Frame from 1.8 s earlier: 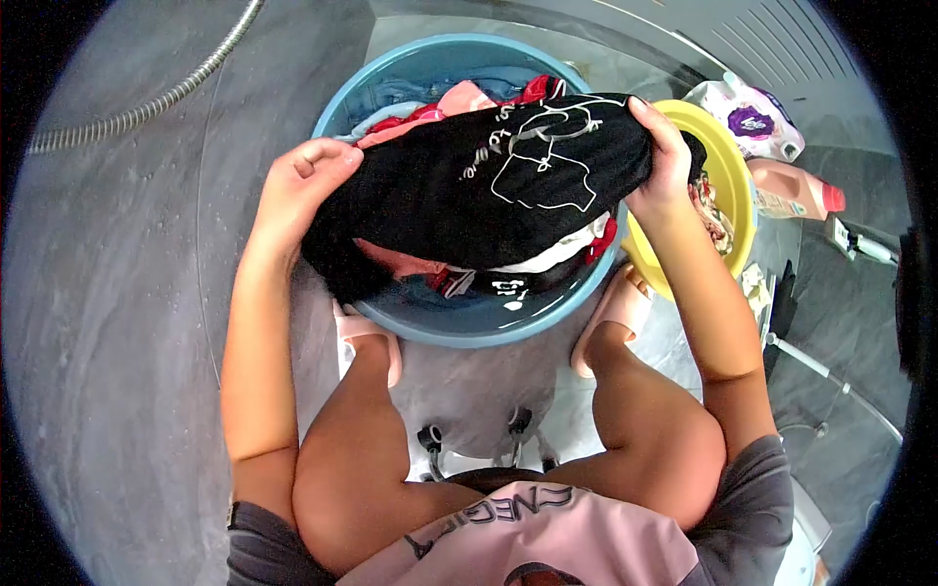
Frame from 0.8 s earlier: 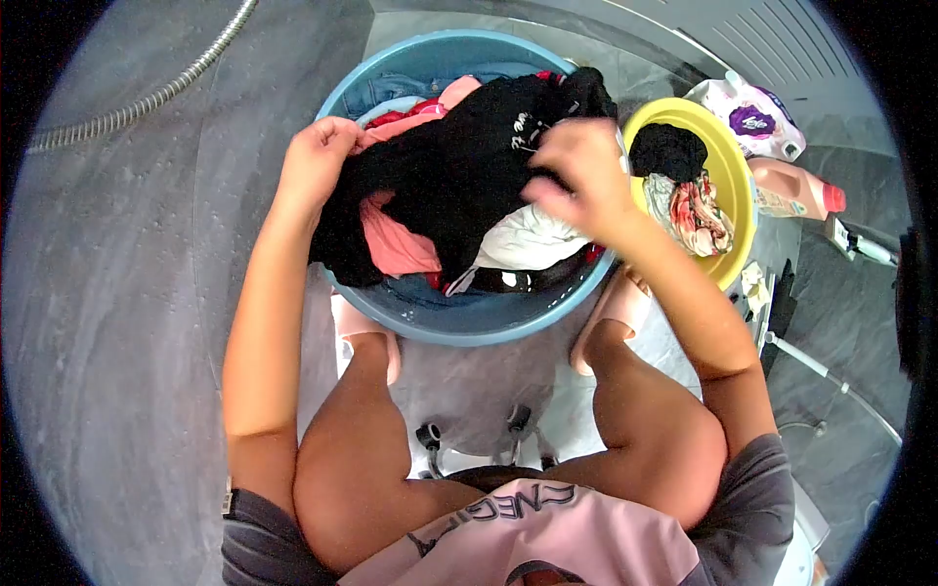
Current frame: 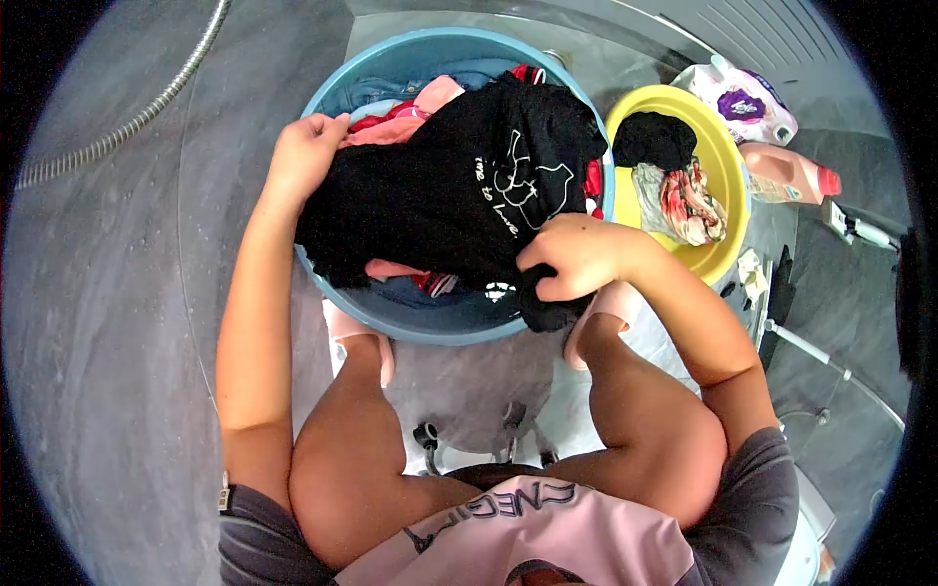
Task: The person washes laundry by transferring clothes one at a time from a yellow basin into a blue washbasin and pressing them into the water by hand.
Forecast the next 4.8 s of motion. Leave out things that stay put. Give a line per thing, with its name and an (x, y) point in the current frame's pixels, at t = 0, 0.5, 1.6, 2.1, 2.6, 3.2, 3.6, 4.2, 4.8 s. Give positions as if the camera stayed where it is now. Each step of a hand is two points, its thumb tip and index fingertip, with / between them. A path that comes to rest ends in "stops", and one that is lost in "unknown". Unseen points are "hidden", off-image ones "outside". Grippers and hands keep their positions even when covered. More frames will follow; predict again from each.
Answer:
left hand: (339, 120)/(340, 135) (364, 164)/(362, 153) (418, 234)/(402, 169) (428, 235)/(422, 171) (437, 232)/(439, 177) (436, 230)/(437, 180) (429, 229)/(429, 183) (399, 223)/(353, 167) (400, 220)/(360, 166)
right hand: (545, 287)/(541, 273) (507, 219)/(489, 178) (495, 213)/(482, 147) (483, 238)/(459, 172) (471, 238)/(450, 183) (471, 234)/(453, 181) (474, 236)/(452, 189) (512, 209)/(517, 124) (514, 206)/(522, 135)

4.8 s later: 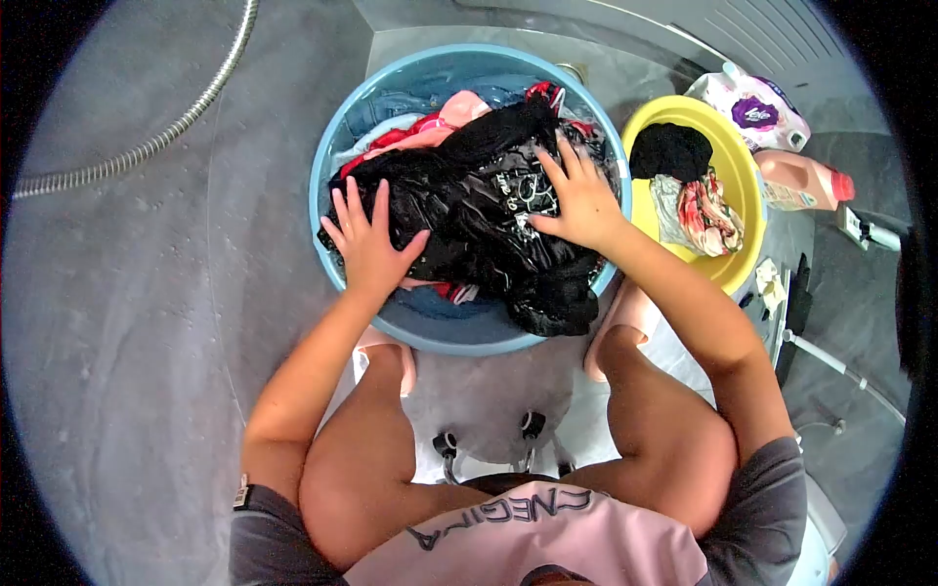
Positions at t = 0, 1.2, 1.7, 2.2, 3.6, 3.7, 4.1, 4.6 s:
black shirt with white print: (472, 205) (477, 191) (475, 191) (474, 191) (485, 217) (486, 213) (499, 195) (499, 195)
left hand: (424, 232)/(385, 179) (433, 235)/(425, 180) unknown
right hand: (535, 219)/(541, 149) (528, 272)/(505, 265) (527, 272)/(504, 265) (526, 273)/(504, 264) (513, 205)/(501, 157) (521, 213)/(508, 166) (655, 166)/(679, 133) (682, 168)/(681, 161)

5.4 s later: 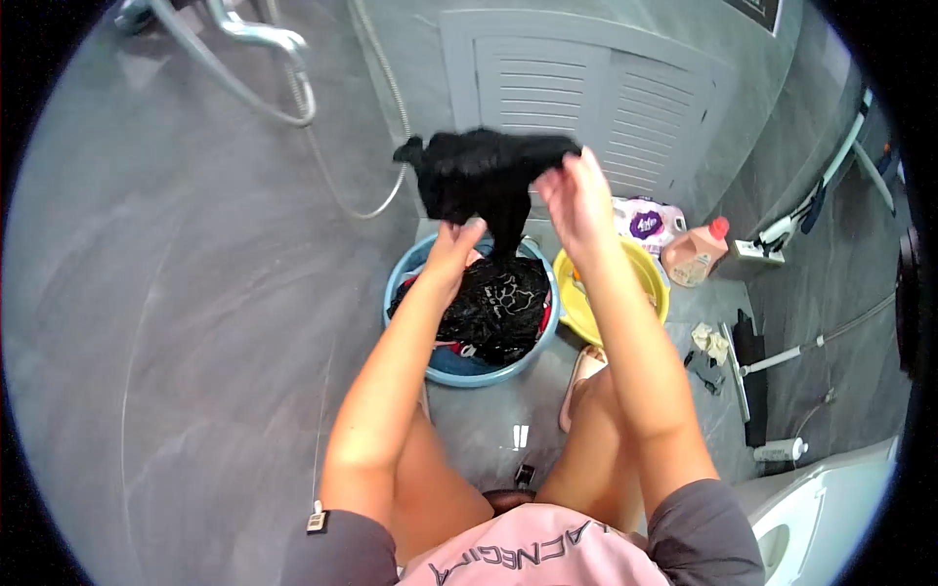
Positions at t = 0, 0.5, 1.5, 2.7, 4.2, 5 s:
plain black garment: (481, 176) (443, 264) (476, 290) (467, 288) (473, 311) (470, 295)
left hand: (483, 227)/(465, 213) (433, 243)/(442, 242) (449, 251)/(436, 264) (421, 251)/(406, 248) (422, 282)/(417, 277) (420, 251)/(428, 248)
right hand: (562, 162)/(561, 155) (487, 284)/(499, 244) (510, 236)/(503, 234) (532, 213)/(525, 211) (528, 245)/(530, 243) (518, 222)/(514, 218)

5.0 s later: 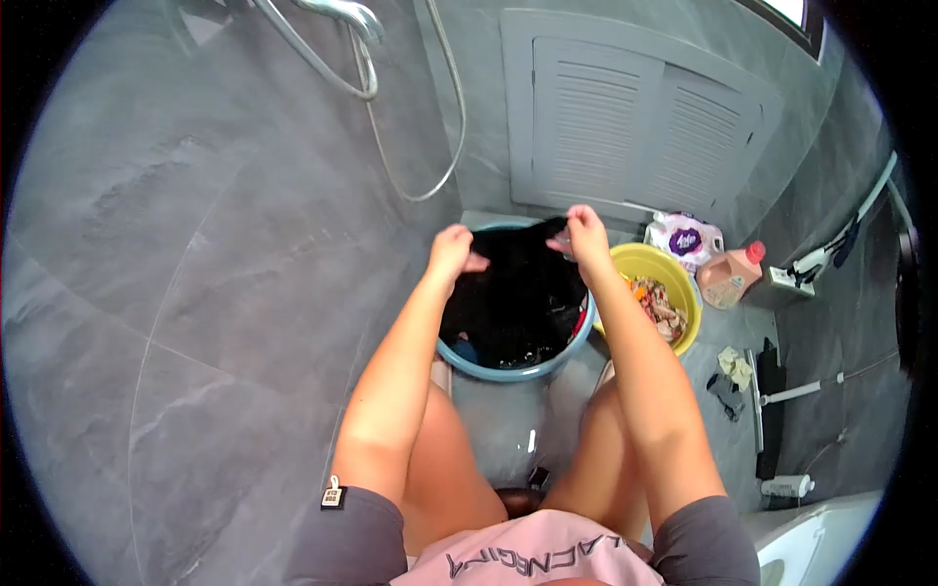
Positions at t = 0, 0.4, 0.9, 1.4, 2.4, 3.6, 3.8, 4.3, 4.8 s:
plain black garment: (513, 286) (508, 296) (509, 307) (517, 332) (507, 345) (499, 343) stops
left hand: (468, 237)/(475, 235) (466, 251)/(465, 256) (468, 275)/(466, 273) (478, 354)/(478, 353) (502, 351)/(500, 325) (494, 312)/(489, 284) (490, 309)/(485, 284) (491, 289)/(489, 268) (493, 292)/(491, 270)
right hand: (566, 220)/(563, 216) (562, 238)/(563, 240) (551, 254)/(550, 258) (553, 333)/(550, 335) (521, 346)/(512, 322) (544, 253)/(538, 249) (563, 245)/(561, 244) stops

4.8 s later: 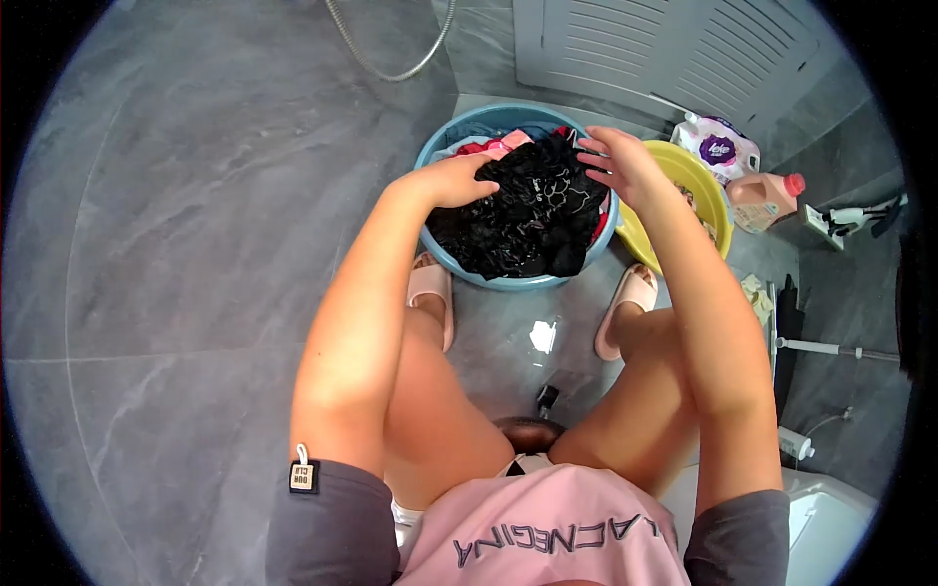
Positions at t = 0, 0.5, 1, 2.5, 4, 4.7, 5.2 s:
pink floral garment: (696, 212) (696, 212) hidden (666, 126) (520, 200) (507, 215) (507, 215)
left hand: (498, 191)/(494, 161) (502, 193)/(500, 166) (549, 188)/(543, 157) (684, 192)/(656, 139) (488, 210)/(495, 192) (659, 245)/(660, 235) (661, 262)/(647, 259)
right hand: (589, 129)/(583, 130) (592, 128)/(586, 132) (636, 132)/(622, 134) (705, 121)/(696, 117) (603, 186)/(605, 178) (690, 259)/(690, 251) (675, 247)/(678, 242)

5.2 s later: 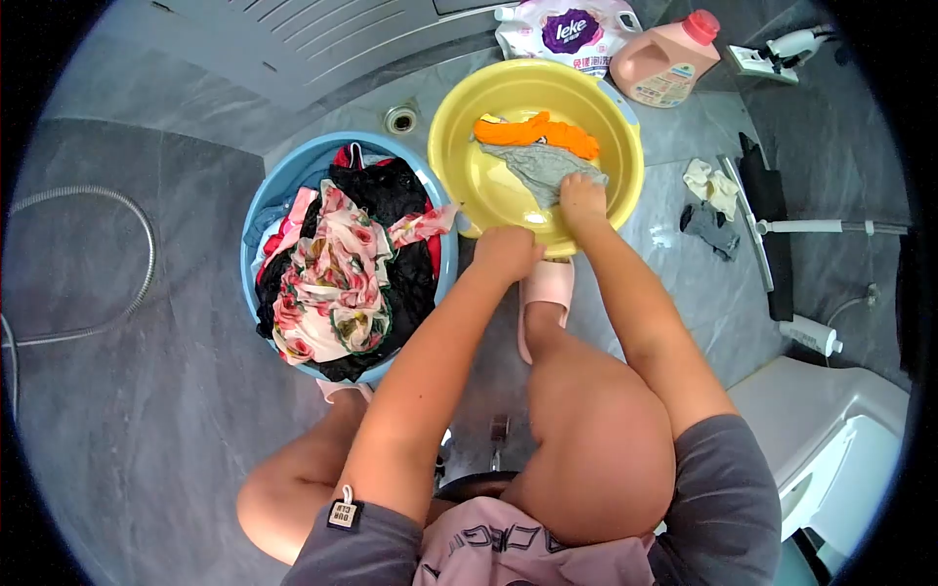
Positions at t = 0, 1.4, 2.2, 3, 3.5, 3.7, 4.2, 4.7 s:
grey garment: (545, 170) (535, 189) (406, 142) (288, 255) (302, 245) (326, 280) (321, 266) (323, 271)
left hand: (543, 248)/(525, 249) (527, 175)/(530, 161) (297, 281)/(309, 262) (184, 360)/(176, 339) (181, 347)/(180, 344) (170, 347)/(172, 342) (159, 346)/(163, 343) (179, 335)/(180, 330)
right hand: (567, 196)/(570, 184) (553, 164)/(544, 176) (413, 72)/(385, 71) (214, 319)/(206, 300) (262, 250)/(245, 229) (260, 247)/(243, 229) (282, 219)/(263, 196) (228, 265)/(206, 246)

